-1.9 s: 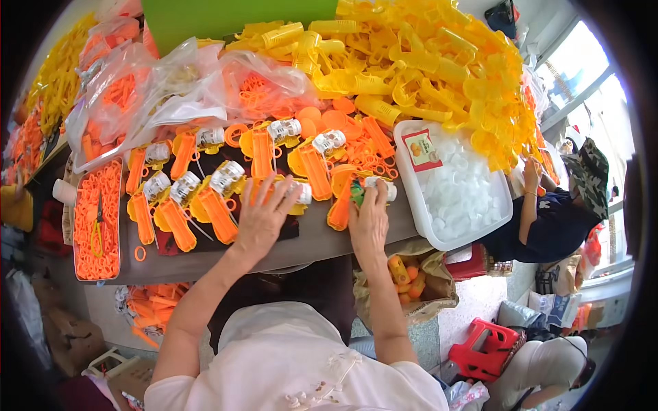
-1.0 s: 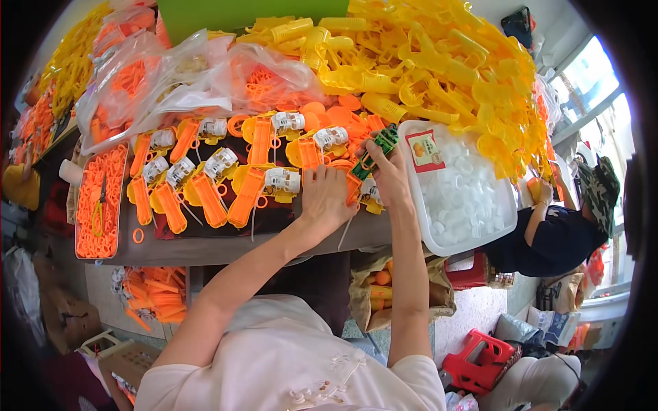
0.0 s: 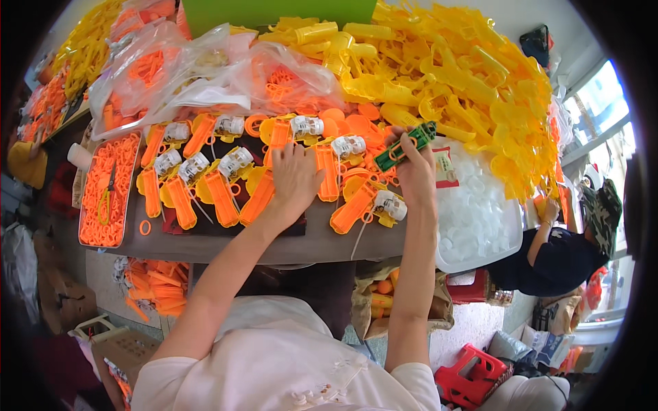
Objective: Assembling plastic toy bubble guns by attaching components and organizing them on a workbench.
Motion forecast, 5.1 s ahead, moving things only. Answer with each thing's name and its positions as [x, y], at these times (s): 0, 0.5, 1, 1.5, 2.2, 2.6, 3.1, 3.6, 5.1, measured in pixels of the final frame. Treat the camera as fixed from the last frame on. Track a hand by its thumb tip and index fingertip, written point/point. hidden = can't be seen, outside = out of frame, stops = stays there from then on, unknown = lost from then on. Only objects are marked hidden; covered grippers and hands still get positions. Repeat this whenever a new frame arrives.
green plastic toy gun handle tool: [405, 146] [365, 116] [352, 117] [347, 114] [307, 95] [295, 96] [294, 97] [295, 138] [350, 161]
orange and yellow bubble gun assembly: [332, 159] [342, 150] [342, 148] [342, 148] [331, 158] stops
left hand: [323, 171]/[312, 161] [342, 167]/[325, 148] [345, 168]/[321, 143] [345, 166]/[328, 148] [300, 148]/[274, 131] [300, 148]/[276, 131] [296, 150]/[280, 134] [278, 208]/[261, 178] [281, 215]/[258, 175]
right hand: [407, 135]/[406, 127] [360, 110]/[364, 105] [344, 114]/[347, 106] [340, 112]/[343, 105] [302, 93]/[305, 87] [287, 96]/[290, 90] [285, 99]/[288, 90] [284, 137]/[293, 125] [350, 152]/[358, 141]

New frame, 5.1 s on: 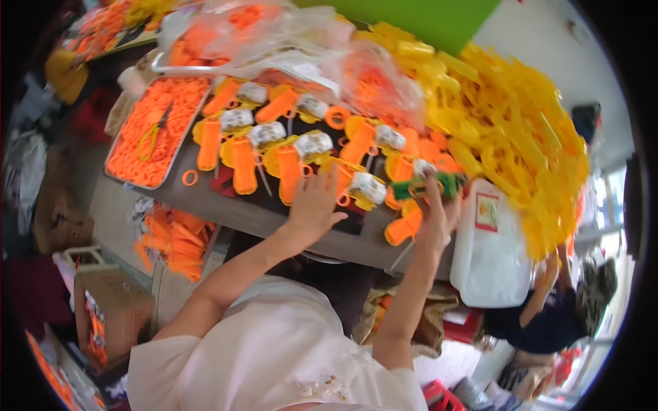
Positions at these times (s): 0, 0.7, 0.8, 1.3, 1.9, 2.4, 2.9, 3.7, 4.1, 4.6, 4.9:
green plastic toy gun handle tool: [427, 187] [429, 215] [430, 218] [444, 233] [409, 174] [382, 154] [396, 167] [300, 131] [299, 129] [353, 116] [350, 99]
orange bubble gun handle with white motor: [347, 183] [145, 128] [150, 129] [148, 136] stops
yellow bubble gun half shell: [345, 182] [147, 130] [151, 131] [146, 135] stops
orange and yellow bubble gun assembly: [296, 159] [296, 159] [296, 159] [307, 182] [361, 190] [362, 188] [345, 192] stops
orange and yellow bubble gun assembly: [250, 152] [250, 152] [250, 152] [250, 152] [250, 152] [250, 152] [250, 152] [285, 170] [287, 170] [287, 184] [287, 184]
orange and yellow bubble gun assembly: [291, 104] [291, 104] [291, 104] [291, 104] [291, 104] [291, 104] [291, 104] [291, 104] [291, 104] [304, 104] [309, 118]
left hand: [340, 211]/[334, 166] [144, 148]/[129, 129] [158, 148]/[142, 128] [311, 219]/[314, 181] [347, 211]/[344, 178] [347, 201]/[344, 185] [313, 188]/[299, 156] [282, 189]/[270, 166] [282, 186]/[270, 171] [295, 119]/[287, 109] [298, 138]/[293, 122]
right hand: [431, 180]/[439, 172] [438, 210]/[441, 201] [438, 211]/[442, 201] [449, 225]/[454, 218] [406, 168]/[413, 162] [376, 151]/[386, 145] [391, 159]/[399, 151] [289, 131]/[303, 124] [288, 128]/[303, 122] [347, 106]/[356, 108] [345, 91]/[354, 92]

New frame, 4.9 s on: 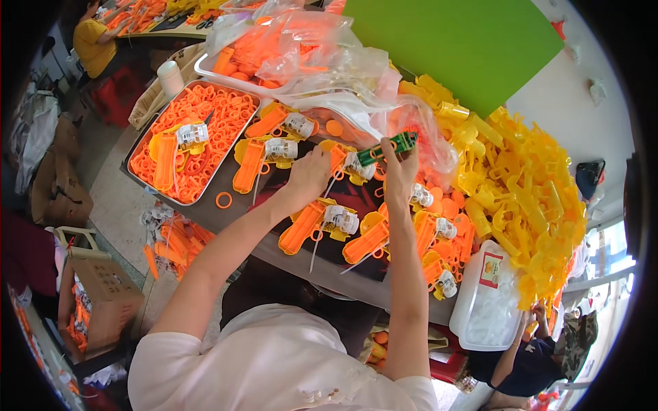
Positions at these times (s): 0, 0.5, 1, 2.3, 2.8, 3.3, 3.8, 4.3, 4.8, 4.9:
green plastic toy gun handle tool: [387, 149] [364, 142] [364, 142] [282, 132] [320, 119] [320, 106] [313, 108] [313, 108] [246, 91] [230, 91]
orange and yellow bubble gun assembly: [261, 156] [261, 156] [261, 156] [278, 172] [276, 182] stops
orange and yellow bubble gun assembly: [280, 120] [280, 120] [280, 120] [280, 120] [282, 121] [302, 141] [303, 143] [303, 143] [294, 141] [294, 141]
orange and yellow bubble gun assembly: [341, 158] [344, 173] [345, 173] [341, 179] stops
left hand: [326, 175]/[325, 159] [335, 188]/[330, 163] [337, 186]/[332, 165] [272, 188]/[262, 169] [277, 144]/[272, 132] [294, 152]/[287, 134] [294, 156]/[287, 138] [293, 154]/[288, 138] [258, 112]/[247, 103] [240, 108]/[229, 107]
right hand: [384, 140]/[391, 142] [359, 138]/[371, 139] [359, 137]/[371, 135] [278, 129]/[293, 125] [319, 113]/[329, 111] [319, 99]/[330, 101] [309, 105]/[322, 103] [309, 106]/[321, 102] [292, 112]/[298, 103] [275, 122]/[275, 114]

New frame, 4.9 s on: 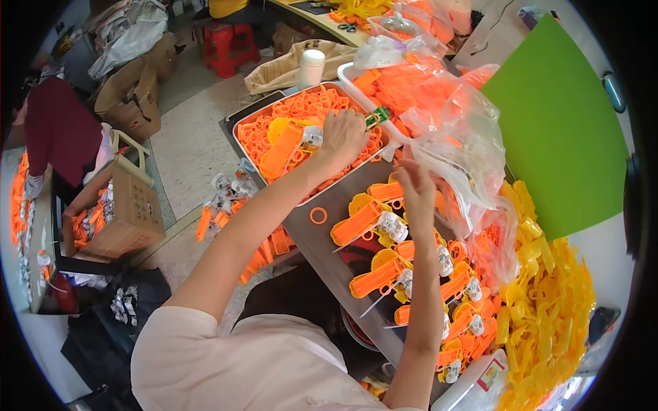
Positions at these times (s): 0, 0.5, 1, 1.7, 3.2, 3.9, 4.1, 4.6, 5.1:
green plastic toy gun handle tool: [373, 119] [361, 133] stops
orange and yellow bubble gun assembly: [450, 359] [450, 359] [450, 359] [450, 359] [450, 359] [450, 359] [450, 359] [446, 355] [438, 347]
orange bubble gun handle with white motor: [292, 143] [299, 147] [325, 148] [337, 165] [211, 304] hidden hidden hidden hidden
yellow bubble gun half shell: [291, 134] [297, 136] [311, 131] [342, 144] [313, 152] stops
orange and yellow bubble gun assembly: [386, 275] [386, 275] [386, 275] [386, 275] [386, 275] [386, 275] [386, 275] [394, 274] [382, 249]
left hand: [368, 136]/[358, 129] [281, 127]/[276, 120] [293, 124]/[300, 107] [323, 150]/[333, 135] [218, 299]/[212, 301] [229, 289]/[228, 284] [234, 300]/[236, 300] [369, 289]/[385, 275] [381, 279]/[407, 260]
right hand: [398, 171]/[399, 162] [341, 165]/[344, 149] [342, 155]/[363, 140] [330, 154]/[340, 157] [380, 283]/[370, 267] [435, 343]/[432, 322] outside/[485, 410] [444, 361]/[459, 359] [423, 338]/[443, 338]

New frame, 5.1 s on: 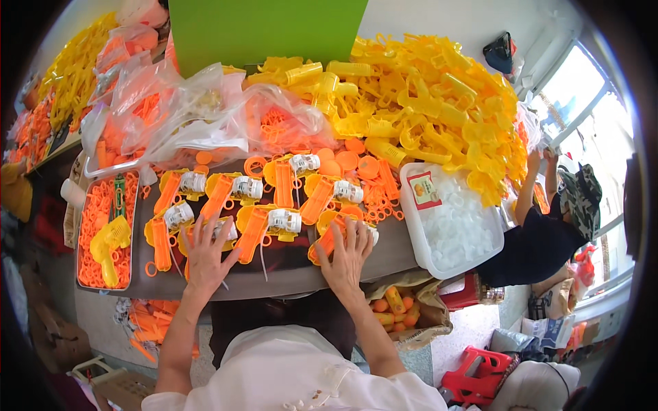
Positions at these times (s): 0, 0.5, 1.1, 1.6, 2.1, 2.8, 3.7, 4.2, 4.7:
orange and yellow bubble gun assembly: [206, 236] [192, 241] [183, 246] stops
yellow plastic gun casing: [382, 150] [383, 151] [342, 213] [289, 204] [211, 123] stops
small translucent white cap: hidden hidden hidden hidden hidden [449, 251] [361, 257] stops
left hand: [236, 251]/[228, 219] [211, 255]/[205, 224] [325, 219]/[351, 180] [270, 216]/[288, 179] [290, 190]/[301, 174] [328, 277]/[332, 274] [350, 257]/[353, 252] stops
right hand: [324, 242]/[338, 223] [355, 139]/[353, 133] [340, 186]/[328, 171] [357, 215]/[344, 207] [464, 264]/[464, 259] [440, 246]/[441, 246] [372, 259]/[363, 245] stops

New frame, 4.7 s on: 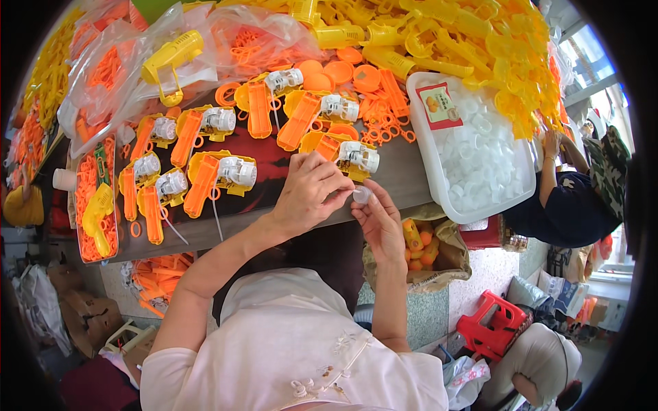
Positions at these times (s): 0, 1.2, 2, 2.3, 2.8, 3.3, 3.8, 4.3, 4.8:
orange and yellow bubble gun assembly: [336, 154] [336, 154] [336, 154] [336, 154] [336, 154] [328, 157] [330, 169] stops
small translucent white cap: [361, 194] [347, 199] [333, 188] [325, 154] [329, 160] [328, 186] [338, 192] [358, 184] hidden
small orange plastic ring piece: hidden hidden hidden [384, 90] [339, 192] [401, 155] hidden hidden hidden
left hand: [347, 195]/[347, 190] [340, 207]/[348, 187] [331, 200]/[339, 180] [333, 169]/[332, 145] [336, 175]/[332, 151] [322, 193]/[333, 177] [327, 202]/[334, 187] [346, 194]/[359, 187] [348, 195]/[361, 187]
right hand: [374, 197]/[365, 181] [344, 203]/[351, 199] [360, 127]/[362, 123] [385, 93]/[392, 86] [342, 214]/[343, 191] [353, 162]/[364, 138] [357, 169]/[364, 151] stops

